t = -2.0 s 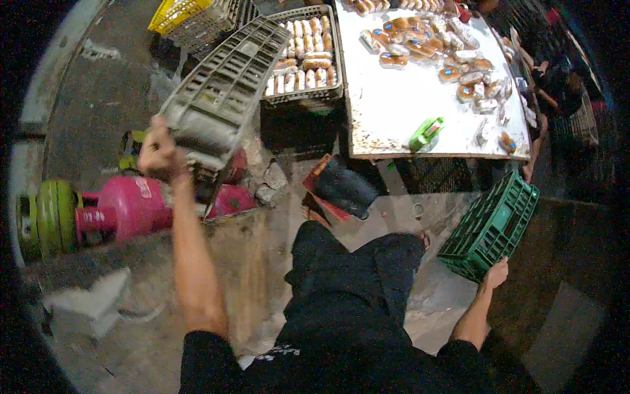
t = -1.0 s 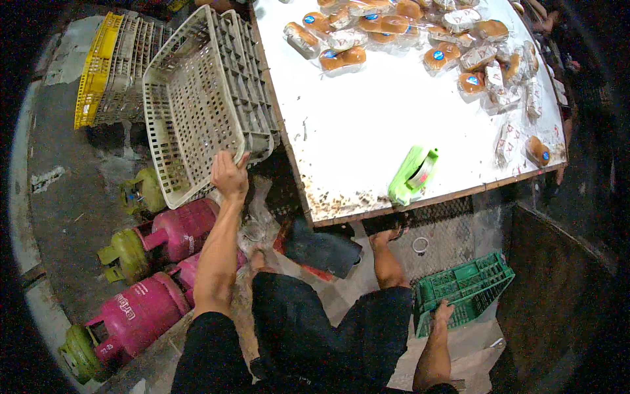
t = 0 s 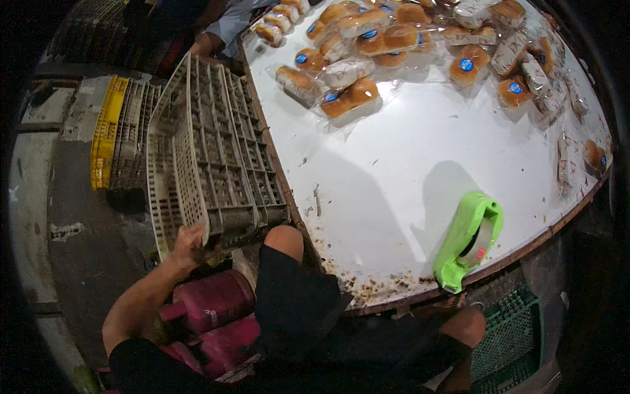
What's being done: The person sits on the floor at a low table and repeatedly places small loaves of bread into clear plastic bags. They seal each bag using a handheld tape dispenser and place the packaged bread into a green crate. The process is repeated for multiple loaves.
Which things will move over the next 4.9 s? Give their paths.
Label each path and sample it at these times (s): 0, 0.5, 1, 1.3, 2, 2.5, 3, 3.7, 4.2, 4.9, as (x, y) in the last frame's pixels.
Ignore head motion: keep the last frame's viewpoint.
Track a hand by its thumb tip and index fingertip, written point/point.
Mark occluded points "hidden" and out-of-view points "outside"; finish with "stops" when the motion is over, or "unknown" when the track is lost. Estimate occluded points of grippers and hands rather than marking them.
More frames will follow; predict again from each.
gray plastic crate: (192, 153) (182, 193) (181, 206) (186, 202) (209, 156) (194, 168) (192, 174) (190, 193) stops
bagged bread loaf: (568, 163) (568, 163) (568, 163) (568, 163) (568, 163) (568, 163) (559, 158) (480, 318) (341, 328) (274, 314)
bagged bread loaf: (513, 93) (513, 93) (513, 93) (513, 93) (513, 93) (404, 173) (347, 223) stops
bagged bread loaf: hidden hidden hidden hidden hidden (422, 128) (316, 188) stops
bagged bread loaf: hidden hidden hidden hidden hidden (454, 94) (359, 135) stops
left hand: (219, 245)/(214, 232) (224, 228)/(216, 220) (221, 223)/(219, 214) (233, 237)/(218, 217) (218, 246)/(211, 231) (224, 227)/(211, 213) (228, 235)/(215, 222) (237, 236)/(208, 205) (369, 288)/(381, 267) (282, 253)/(297, 254)
right hand: (456, 315)/(468, 315) (470, 317)/(485, 317) (538, 350)/(545, 342) (556, 283)/(565, 273) (531, 58)/(548, 53) (410, 143)/(424, 104) (541, 154)/(565, 154) (480, 309)/(537, 277) (395, 298)/(398, 291) (348, 302)/(351, 293)

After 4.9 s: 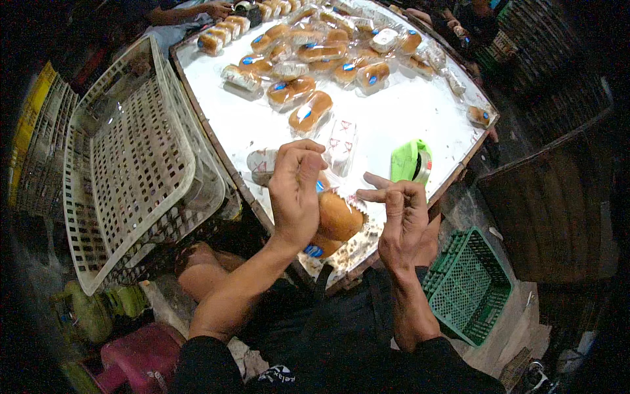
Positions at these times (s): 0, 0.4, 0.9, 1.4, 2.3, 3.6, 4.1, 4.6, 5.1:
bagged bread loaf: (333, 221) (350, 228) (320, 201) (329, 219) (337, 220) (352, 214) (368, 185) (392, 168) (392, 168)
bagged bread loaf: (342, 145) (342, 145) (342, 145) (342, 145) (342, 145) (342, 145) (342, 145) (350, 144) (353, 180)
left hand: (317, 154)/(322, 163) (313, 135)/(321, 144) (293, 144)/(309, 150) (317, 151)/(321, 159) (345, 177)/(337, 183) (353, 188)/(341, 190) (382, 196)/(351, 163) (317, 142)/(317, 138) (329, 144)/(343, 155)
right hand: (389, 186)/(383, 185) (383, 191)/(391, 177) (352, 185)/(355, 169) (386, 163)/(381, 163) (353, 189)/(357, 177) (364, 203)/(368, 186) (392, 200)/(392, 187) (332, 153)/(352, 137) (361, 188)/(381, 159)

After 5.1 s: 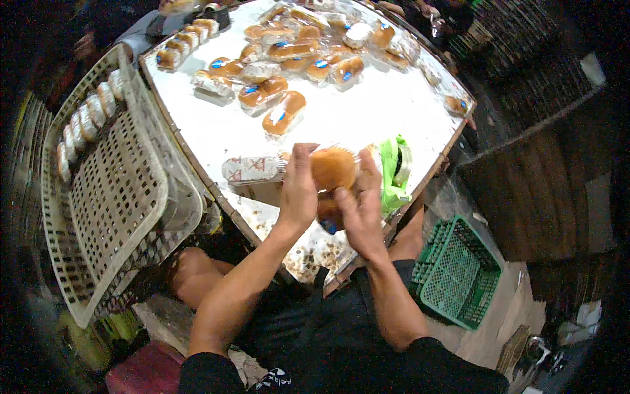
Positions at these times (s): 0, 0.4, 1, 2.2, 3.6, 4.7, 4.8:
bagged bread loaf: (333, 182) (331, 197) (341, 206) (340, 220) (332, 166) stops
left hand: (305, 148)/(320, 156) (340, 192)/(320, 193) (341, 195)/(326, 182) (327, 183)/(314, 177) (361, 164)/(321, 144) (273, 131)/(281, 130) (269, 134)/(282, 136)
right hand: (341, 190)/(360, 157) (378, 202)/(371, 201) (378, 175)/(369, 171) (410, 188)/(416, 186) (372, 201)/(379, 179) (320, 183)/(347, 153) (306, 195)/(325, 164)

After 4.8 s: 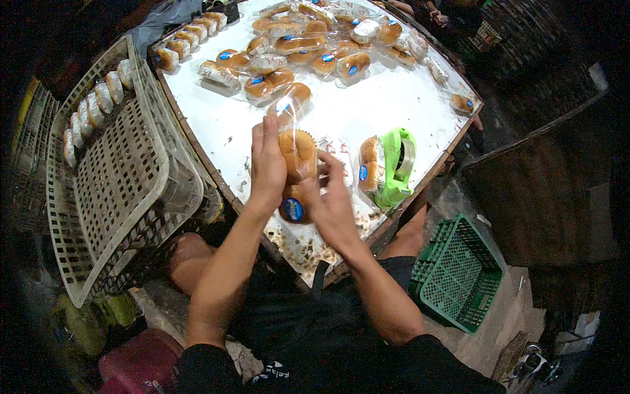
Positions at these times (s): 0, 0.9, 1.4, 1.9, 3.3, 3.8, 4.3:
bagged bread loaf: (336, 158) (336, 158) (336, 158) (336, 158) (336, 158) (336, 158) (358, 156)
bagged bread loaf: (297, 172) (311, 178) (350, 221) (333, 220) (323, 210) (293, 175) (334, 154)
left hand: (273, 121)/(286, 125) (296, 142)/(295, 153) (342, 175)/(332, 167) (336, 171)/(333, 176) (318, 178)/(311, 178) (276, 151)/(264, 139) (330, 126)/(314, 133)
right hand: (307, 182)/(328, 152) (341, 197)/(347, 192) (394, 180)/(388, 179) (344, 188)/(350, 164) (338, 197)/(337, 195) (314, 173)/(306, 169) (362, 142)/(370, 127)

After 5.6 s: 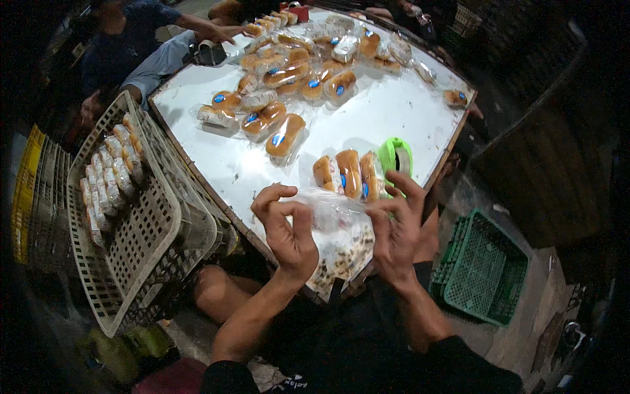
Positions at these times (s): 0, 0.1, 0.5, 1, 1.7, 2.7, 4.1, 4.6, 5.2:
bagged bread loaf: (330, 209) (327, 205) (334, 238) (328, 250) (333, 234) (333, 223) (312, 173) stops
bagged bread loaf: (285, 136) (285, 136) (285, 136) (285, 136) (285, 136) (285, 136) (331, 216) (358, 239) (341, 219)
left hand: (302, 203)/(300, 210) (300, 199)/(299, 205) (311, 200)/(301, 186) (321, 195)/(326, 196) (325, 200)/(315, 198) (326, 197)/(308, 188) (312, 199)/(307, 202) (317, 190)/(320, 195) (320, 198)/(328, 200)
right hand: (358, 208)/(360, 207) (358, 204)/(359, 203) (363, 198)/(353, 198) (331, 215)/(334, 189) (376, 193)/(382, 188) (336, 208)/(335, 199) (355, 205)/(350, 199) (391, 196)/(380, 201) (344, 208)/(351, 185)

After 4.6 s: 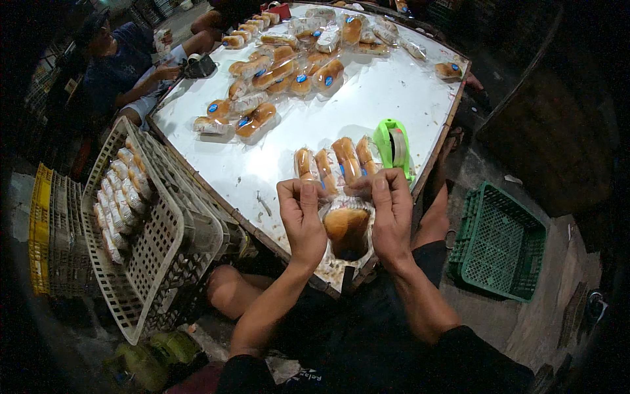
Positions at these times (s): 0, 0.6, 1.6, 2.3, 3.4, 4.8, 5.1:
bagged bread loaf: (348, 227) (330, 210) (337, 213) (334, 211) (288, 176) (285, 170) (285, 170)
bagged bread loaf: (328, 76) (328, 76) (328, 76) (328, 76) (328, 76) (326, 213) (326, 215)
left hand: (307, 184)/(312, 188) (312, 191)/(321, 192) (331, 192)/(322, 189) (320, 184)/(318, 178) (292, 168)/(272, 170) (297, 187)/(300, 188) (308, 189)/(305, 194)
right hand: (379, 179)/(370, 186) (333, 197)/(338, 174) (351, 188)/(367, 179) (391, 200)/(387, 207) (317, 105)/(327, 95) (350, 202)/(350, 195) (334, 207)/(336, 207)

